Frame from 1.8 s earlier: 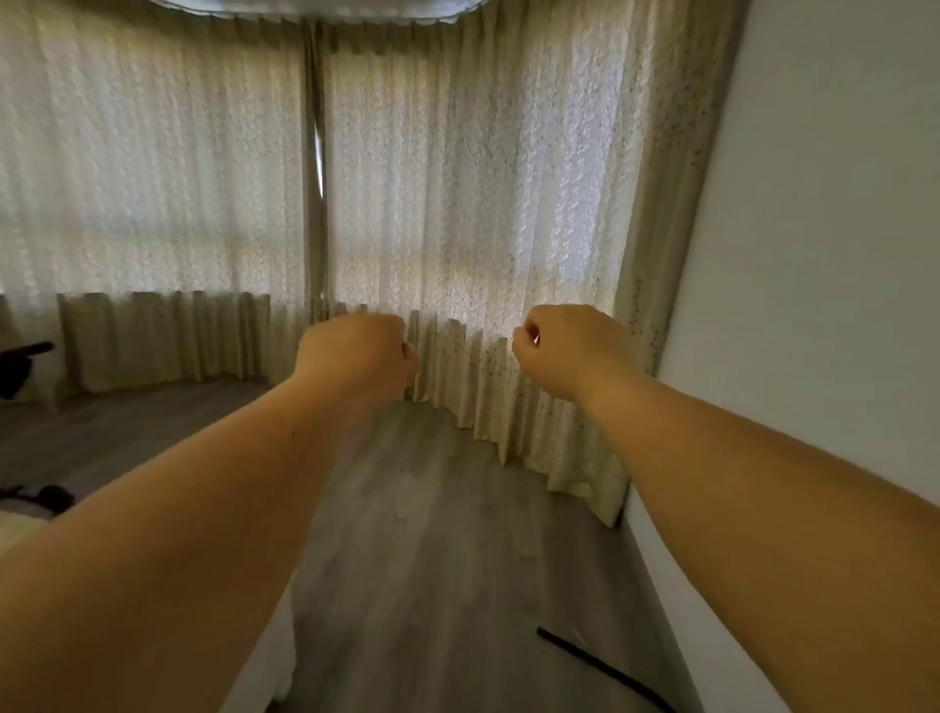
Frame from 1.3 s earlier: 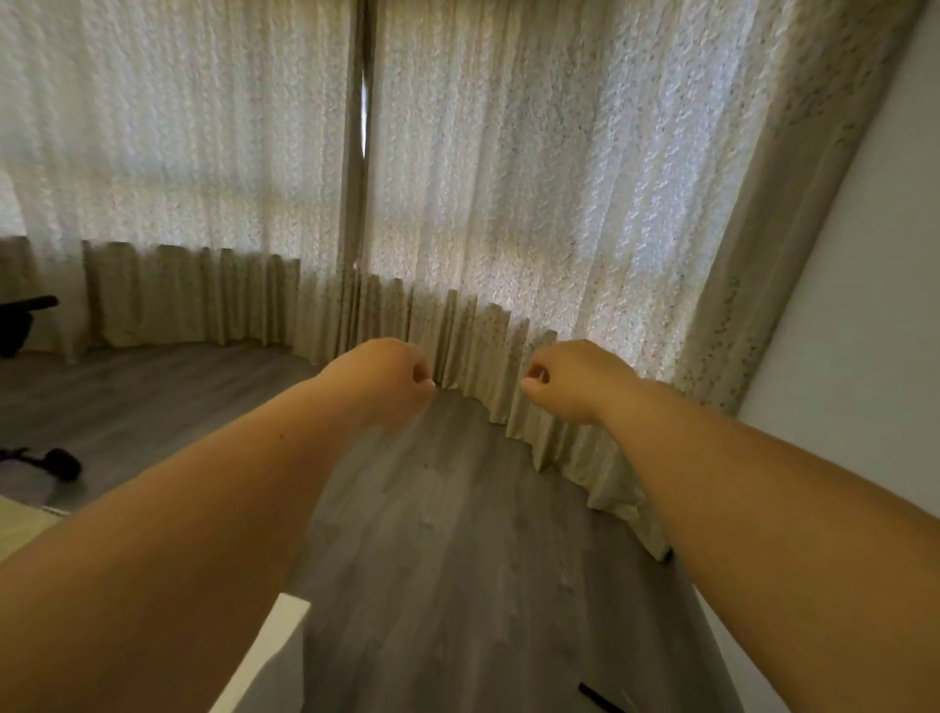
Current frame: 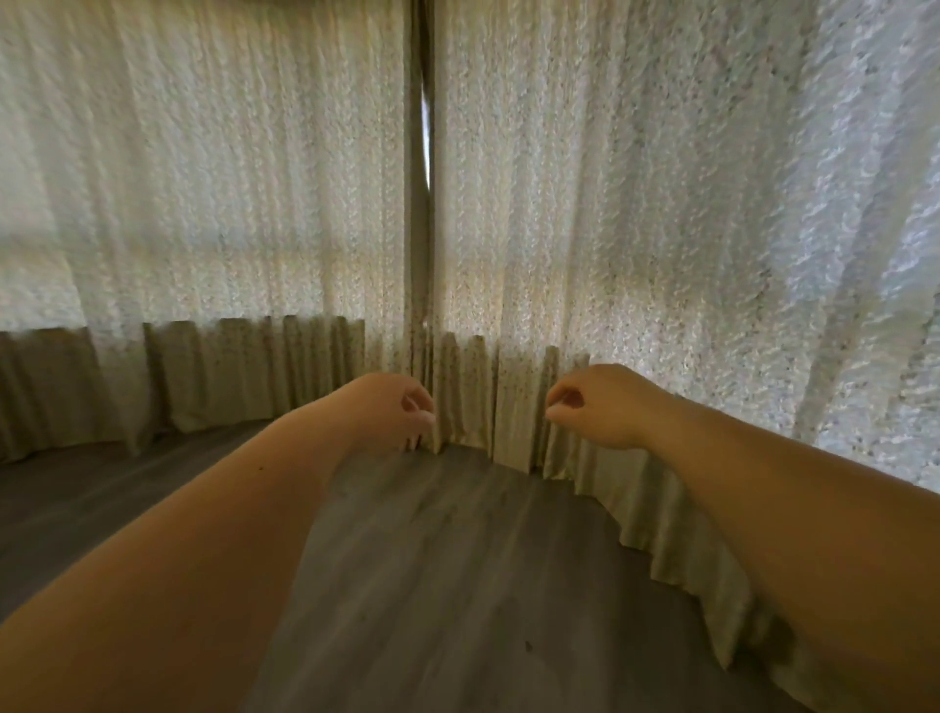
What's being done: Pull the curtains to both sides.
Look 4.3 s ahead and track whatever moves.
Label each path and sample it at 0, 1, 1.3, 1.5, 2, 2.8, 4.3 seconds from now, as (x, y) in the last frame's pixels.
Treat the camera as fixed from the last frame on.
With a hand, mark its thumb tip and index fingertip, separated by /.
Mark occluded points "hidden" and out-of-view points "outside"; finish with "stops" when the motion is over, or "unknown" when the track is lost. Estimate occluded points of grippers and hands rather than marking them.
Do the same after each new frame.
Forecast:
beige floral curtain: (220, 221) (220, 221) (220, 221) (220, 221) (220, 221) (368, 221) (364, 229)
left hand: (436, 413)/(437, 406) (355, 276)/(356, 274) (340, 277)/(340, 276) (339, 265)/(338, 264) (367, 252)/(364, 241) (386, 244)/(374, 232) (389, 242)/(380, 236)
right hand: (541, 407)/(540, 404) (427, 272)/(430, 269) (397, 272)/(398, 264) (389, 265)/(394, 252) (405, 246)/(410, 236) (404, 236)/(417, 227) (383, 230)/(400, 219)

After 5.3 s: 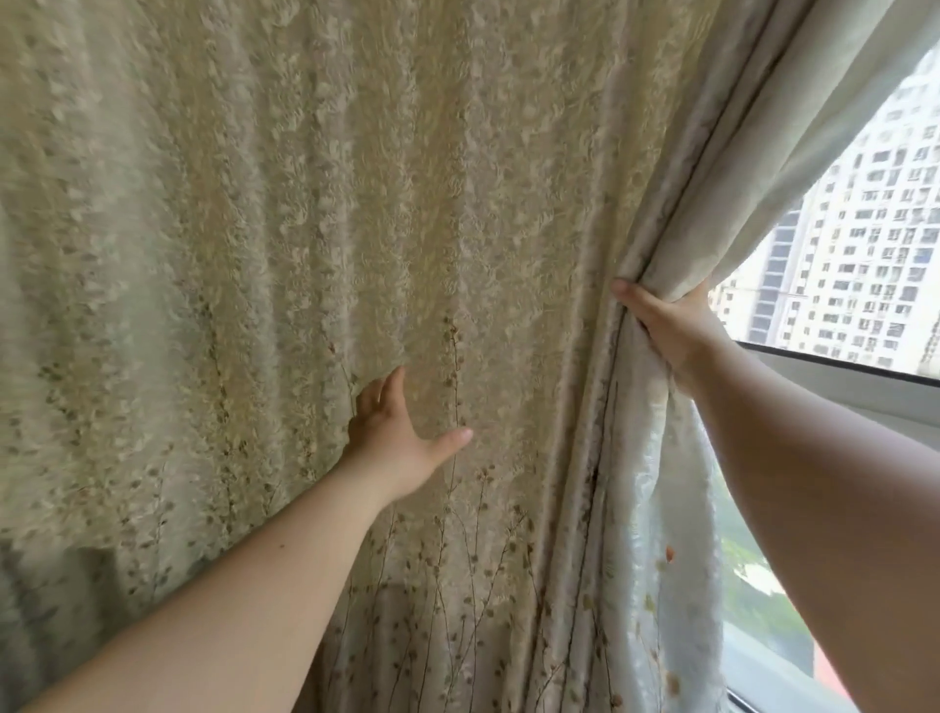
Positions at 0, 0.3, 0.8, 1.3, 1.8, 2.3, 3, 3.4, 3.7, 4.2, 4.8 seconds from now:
beige floral curtain: (426, 323) (371, 303) (200, 314) (12, 298) outside outside outside outside outside outside outside
left hand: (471, 428)/(398, 357) (465, 364)/(388, 314) (324, 325)/(221, 277) (96, 317)/(73, 310) outside outside outside outside outside outside outside
right hand: (612, 279)/(662, 256) (476, 278)/(505, 253) (297, 275)/(326, 248) (72, 251)/(129, 226) outside outside outside outside outside outside outside

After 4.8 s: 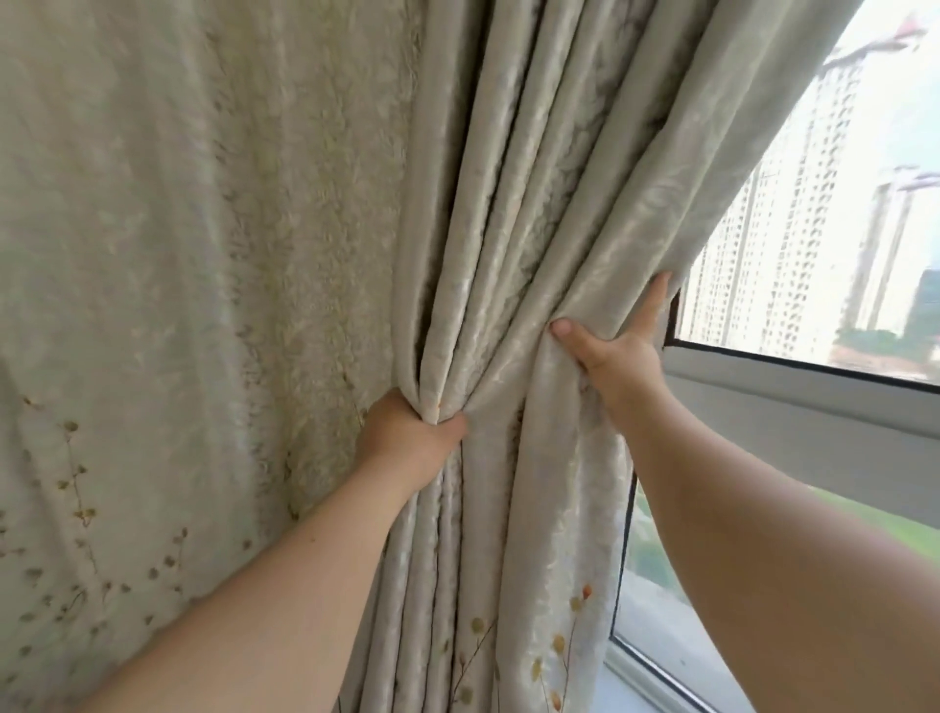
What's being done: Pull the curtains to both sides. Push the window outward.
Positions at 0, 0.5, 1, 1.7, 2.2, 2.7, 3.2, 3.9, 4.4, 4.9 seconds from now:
beige floral curtain: (404, 323) (323, 322) (166, 313) outside outside outside outside hidden hidden hidden
left hand: (470, 412)/(452, 399) (364, 371)/(223, 303) (190, 345)/(178, 322) outside outside outside (160, 398)/(139, 334) outside/(560, 707) unknown
right hand: (551, 318)/(659, 265) (429, 300)/(475, 244) (232, 263)/(318, 223) outside outside outside/(17, 337) (221, 452)/(238, 426) outside unknown

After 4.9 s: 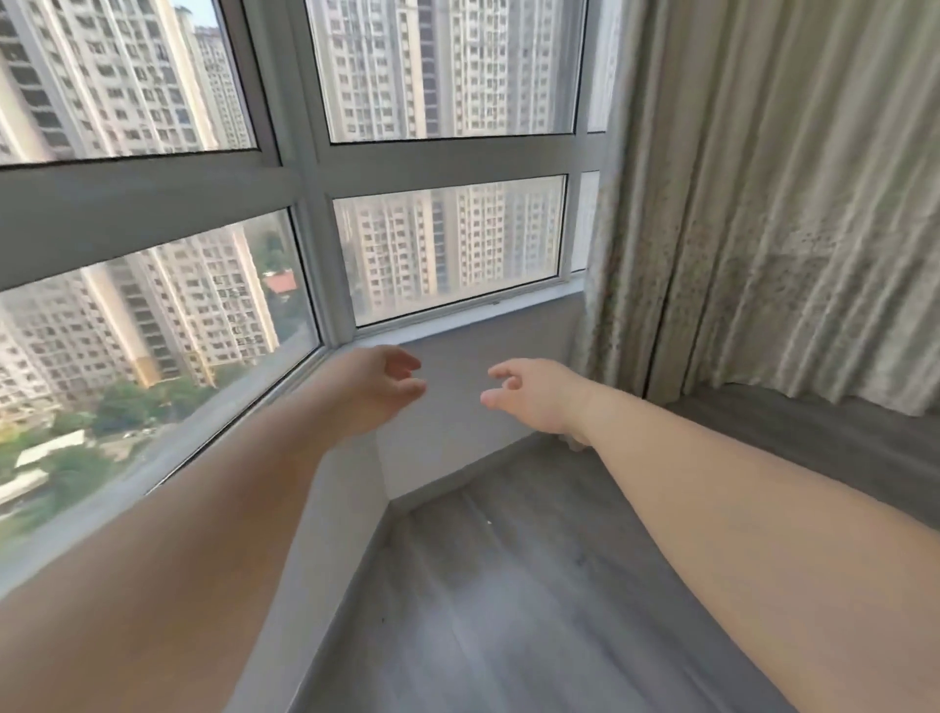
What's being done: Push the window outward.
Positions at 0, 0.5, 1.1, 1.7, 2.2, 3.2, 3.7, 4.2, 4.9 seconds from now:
beige floral curtain: (771, 206) (771, 206) (771, 206) (708, 135) (746, 134) (836, 129) (922, 118) outside outside
left hand: (425, 377)/(423, 362) (523, 258)/(508, 239) (617, 198)/(581, 181) (649, 162)/(612, 144) (695, 149)/(659, 134) (799, 130)/(785, 114) (882, 125)/(868, 112) (926, 127)/(918, 123) outside
right hand: (478, 394)/(483, 371) (569, 283)/(594, 254) (659, 204)/(696, 176) (660, 170)/(693, 144) (713, 160)/(749, 142) (789, 143)/(788, 140) (862, 138)/(907, 116) (910, 137)/outside outside

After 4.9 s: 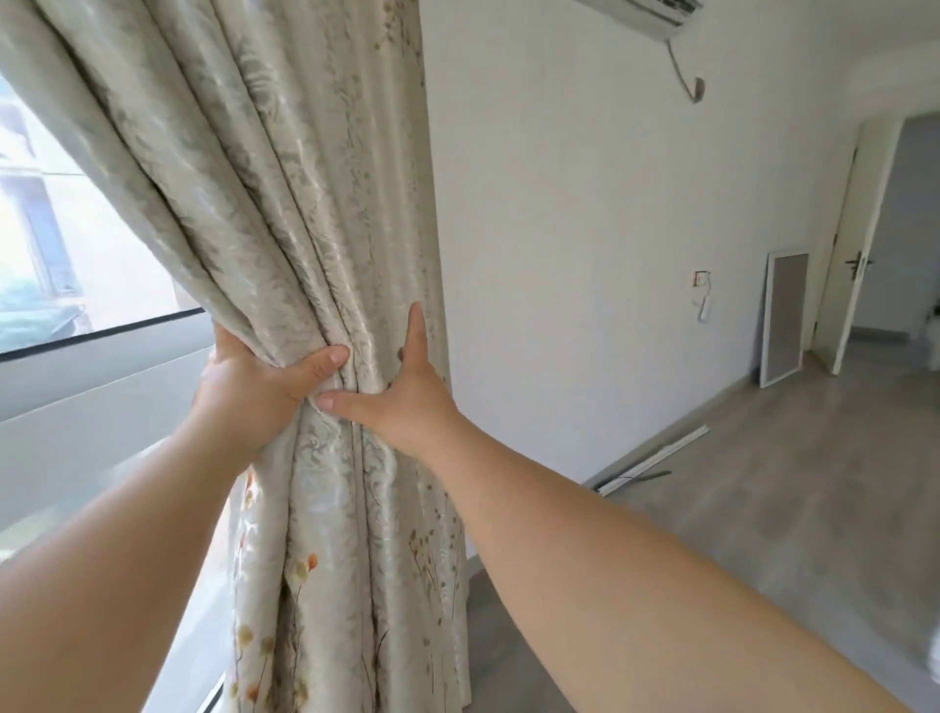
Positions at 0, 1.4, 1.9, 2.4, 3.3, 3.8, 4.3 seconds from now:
beige floral curtain: (323, 316) (408, 270) (406, 302) (431, 348) hidden hidden hidden
left hand: (340, 351)/(256, 314) (443, 281)/(423, 280) (455, 292)/(417, 292) (496, 362)/(469, 388) outside unknown
right hand: (312, 398)/(415, 304) (446, 303)/(450, 294) (461, 316)/(463, 314) (514, 363)/(517, 365) outside unknown

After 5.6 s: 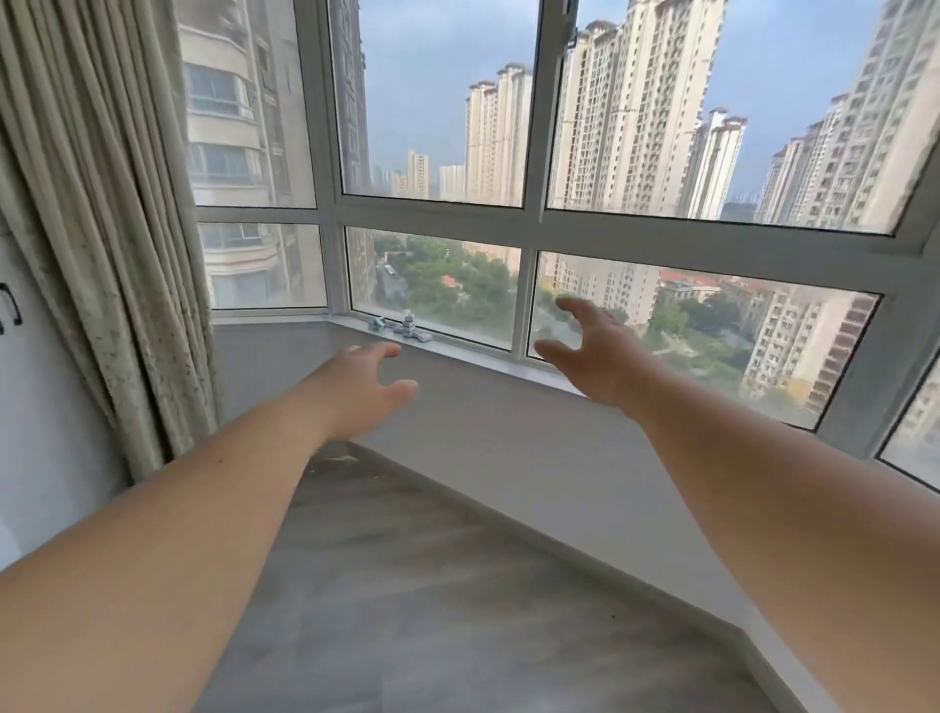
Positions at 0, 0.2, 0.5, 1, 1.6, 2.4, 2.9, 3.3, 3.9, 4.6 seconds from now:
sliding glass window sash: (438, 96) (438, 96) (438, 96) (438, 96) (438, 96) (465, 138) (497, 138) (536, 135) (564, 137) (592, 142)
left hand: (416, 377)/(402, 339) (447, 316)/(432, 284) (463, 259)/(448, 230) (434, 222)/(417, 202) (453, 187)/(442, 171) (490, 185)/(471, 178) (541, 187)/(539, 186) (503, 186)/(490, 171) (486, 174)/(472, 157) (537, 193)/(505, 177)
right hand: (535, 339)/(557, 297) (540, 306)/(561, 268) (524, 243)/(545, 210) (475, 221)/(486, 194) (471, 184)/(475, 160) (494, 188)/(493, 167) (544, 187)/(552, 179) (529, 178)/(535, 159) (540, 179)/(547, 158) (584, 179)/(610, 159)

